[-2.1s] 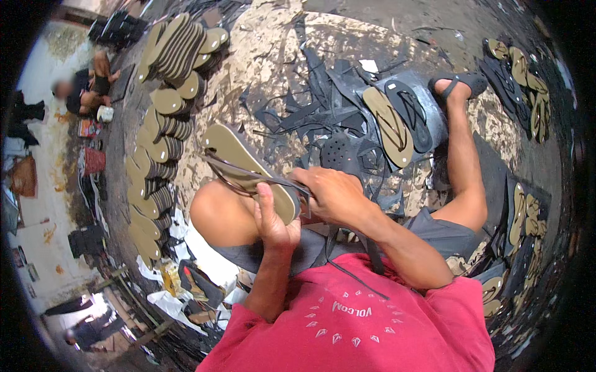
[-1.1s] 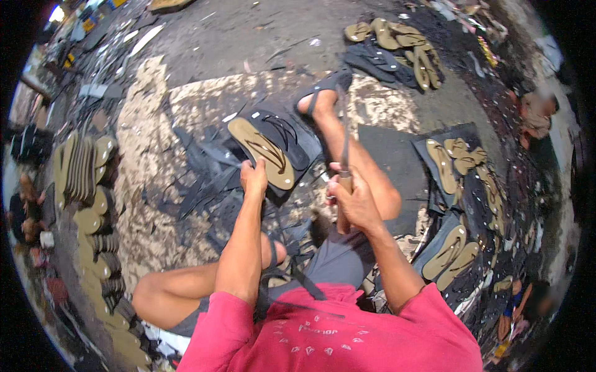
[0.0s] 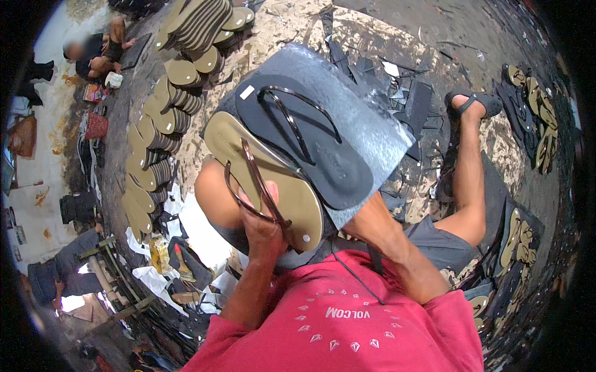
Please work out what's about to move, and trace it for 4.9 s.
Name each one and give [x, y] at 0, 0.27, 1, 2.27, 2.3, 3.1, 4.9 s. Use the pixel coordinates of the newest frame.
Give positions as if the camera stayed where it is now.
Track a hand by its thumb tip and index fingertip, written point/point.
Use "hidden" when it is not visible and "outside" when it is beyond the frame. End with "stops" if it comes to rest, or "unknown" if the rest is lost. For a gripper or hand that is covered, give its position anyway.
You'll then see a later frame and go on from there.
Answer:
long knife with wooden handle: [296, 171] [255, 158] [305, 72] [278, 221] [285, 217] [310, 176] [238, 173]
tan flip-flop: [264, 181] [260, 183] [290, 201] [298, 265] [300, 265] [273, 163] [295, 244]
black flip-flop: [305, 144] [306, 149] [418, 133] stops
left hand: [277, 190]/[265, 182] [273, 199]/[260, 186] [268, 192]/[279, 169] [333, 240]/[336, 219] [329, 241]/[336, 216] [274, 175]/[292, 166] [284, 209]/[279, 194]
right hand: [334, 206]/[329, 179] [305, 191]/[302, 157] [288, 153]/[295, 135] [359, 212]/[328, 199] [364, 209]/[331, 193] [352, 221]/[345, 197] [309, 193]/[302, 171]

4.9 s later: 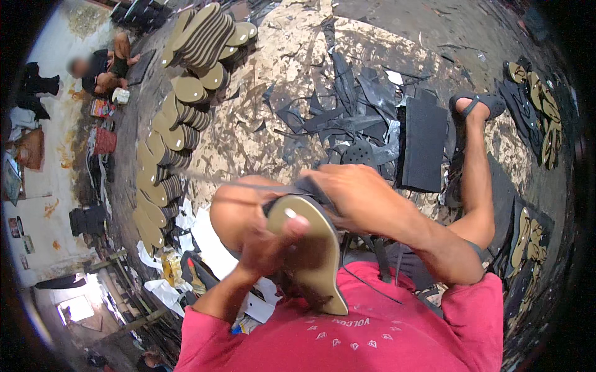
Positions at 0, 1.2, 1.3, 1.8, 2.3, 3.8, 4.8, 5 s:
long knife with wooden handle: [250, 186] [328, 170] [329, 178] [528, 190] [487, 170] [285, 138] [343, 202] [357, 217]
tan flip-flop: [307, 253] [357, 172] [363, 176] [543, 111] hidden hidden hidden hidden
black flip-flop: [423, 144] [423, 144] [423, 144] [423, 144] [418, 119] [293, 174] [318, 195] [305, 233]
left hand: [295, 219]/[290, 205] [323, 199]/[328, 190] [304, 200]/[322, 197] [440, 167]/[421, 139] [404, 151]/[409, 141] [300, 181]/[303, 170] [273, 150]/[291, 151] [266, 173]/[284, 173]
right hand: [319, 203]/[312, 182] [359, 203]/[359, 181] [349, 191]/[350, 174] [525, 176]/[517, 162] [469, 171]/[468, 163] [322, 176]/[323, 162] [343, 185]/[346, 160] [352, 224]/[356, 205]

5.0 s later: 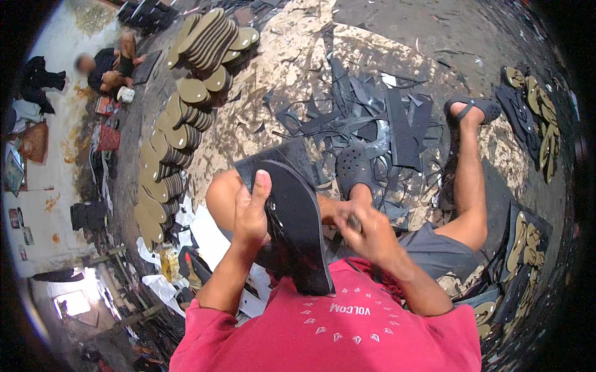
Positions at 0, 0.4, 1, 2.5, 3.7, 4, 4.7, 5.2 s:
long knife with wooden handle: [346, 218] [293, 201] [253, 226] [288, 187] [330, 197] [306, 197] [283, 218] [333, 185]
black flip-flop: [293, 228] [301, 244] [307, 256] [290, 197] [298, 233] [296, 244] [319, 259] [282, 167]
left hand: [260, 172]/[277, 173] [284, 209]/[295, 197] [302, 235]/[309, 222] [290, 214]/[308, 200] [289, 183]/[306, 193] [299, 210]/[309, 209] [334, 243]/[339, 228] [295, 174]/[309, 164]
right hand: [341, 225]/[346, 206] [343, 220]/[336, 200] [342, 219]/[323, 204] [328, 205]/[324, 188] [351, 221]/[351, 200] [349, 220]/[343, 198] [362, 222]/[332, 202] [355, 219]/[356, 193]

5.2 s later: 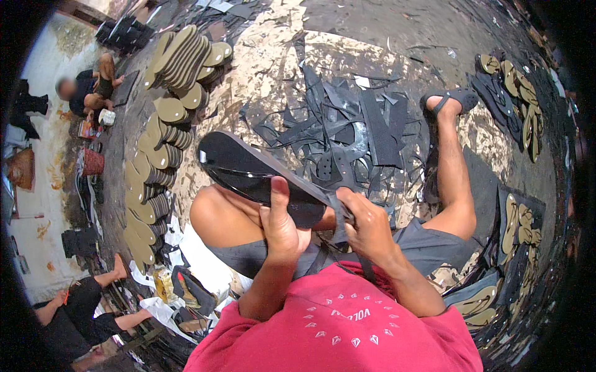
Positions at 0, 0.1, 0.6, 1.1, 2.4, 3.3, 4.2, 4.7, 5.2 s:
long knife with wooden handle: [315, 192] [323, 200] [304, 152] hidden [470, 264] [483, 222] [333, 107] [347, 105] [326, 99]
black flip-flop: [261, 179] [268, 184] [291, 162] [526, 127] hidden hidden hidden hidden hidden
tan flip-flop: [509, 223] [509, 223] [509, 223] [509, 223] [390, 104] [345, 159] [320, 165] [277, 195] [294, 203]
rubber sheet with several flip-flops: [527, 225] [527, 225] [527, 225] [527, 225] [470, 93] [416, 98] [374, 102] stops
left hand: [274, 184]/[287, 173] [275, 186]/[288, 175] [271, 179]/[289, 176] [274, 170]/[277, 161] [374, 120]/[397, 117] [349, 157]/[358, 161] [319, 166]/[330, 170] [279, 244]/[276, 218] [275, 184]/[271, 164]
right hand: [340, 223]/[338, 197] [349, 226]/[345, 204] [327, 188]/[330, 198] [473, 219]/[488, 219] [427, 144]/[419, 137] [474, 222]/[480, 212] [333, 122]/[334, 124] [347, 95]/[330, 106] [319, 187]/[333, 161]

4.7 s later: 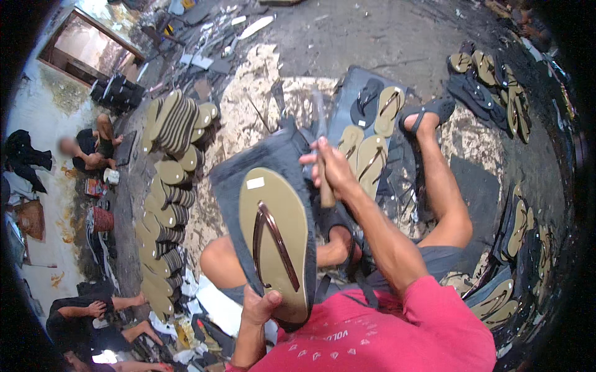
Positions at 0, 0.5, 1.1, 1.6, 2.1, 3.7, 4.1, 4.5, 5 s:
long knife with wooden handle: [322, 153] [295, 160] [304, 251] [254, 259] [260, 279] [241, 244] [204, 195] [260, 131] [289, 237]
tan flip-flop: [275, 244] [288, 251] [291, 282] [303, 294] [319, 293] [271, 257] [269, 245] [283, 228] [277, 277]
left hand: [279, 287]/[276, 263] [265, 238]/[262, 220] [264, 266]/[266, 252] [278, 282]/[277, 258] [297, 282]/[305, 258] [269, 279]/[281, 265] [272, 271]/[280, 259] [295, 268]/[291, 254] [249, 246]/[267, 243]
right hand: [322, 143]/[310, 155] [302, 236]/[313, 210] [342, 262]/[334, 248] [322, 258]/[320, 250] [332, 247]/[330, 239] [300, 260]/[295, 247] [257, 213]/[258, 202] [275, 176]/[281, 173] [323, 253]/[315, 242]

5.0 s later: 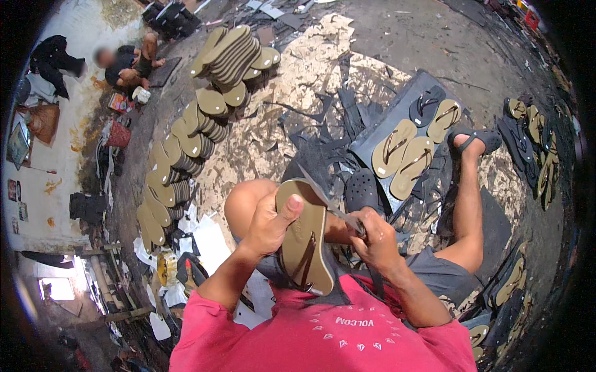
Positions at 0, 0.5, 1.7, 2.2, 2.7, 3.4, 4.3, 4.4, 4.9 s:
long knife with wooden handle: [328, 200] [294, 212] [328, 163] [331, 203] [273, 151] [293, 172] [496, 169] [475, 165] [413, 148]
tan flip-flop: [304, 237] [301, 253] [287, 165] [302, 195] [295, 195] [298, 217] [559, 142] [559, 142] hidden
rubber sheet with several flip-flops: [413, 138] [413, 138] [413, 138] [413, 138] [413, 138] [413, 138] [413, 138] [414, 125] [383, 139]
left hand: [296, 194]/[309, 198] [296, 225]/[310, 216] [322, 188]/[303, 156] [315, 205]/[320, 193] [309, 210]/[316, 196] [320, 258]/[316, 240] [401, 190]/[414, 161] [394, 178]/[408, 153] [376, 178]/[374, 139]
right hand: [352, 228]/[352, 214] [346, 225]/[339, 206] [366, 222]/[373, 195] [369, 243]/[365, 224] [313, 180]/[314, 168] [331, 198]/[329, 182] [480, 166]/[475, 162] [461, 162]/[456, 162] [397, 153]/[397, 157]

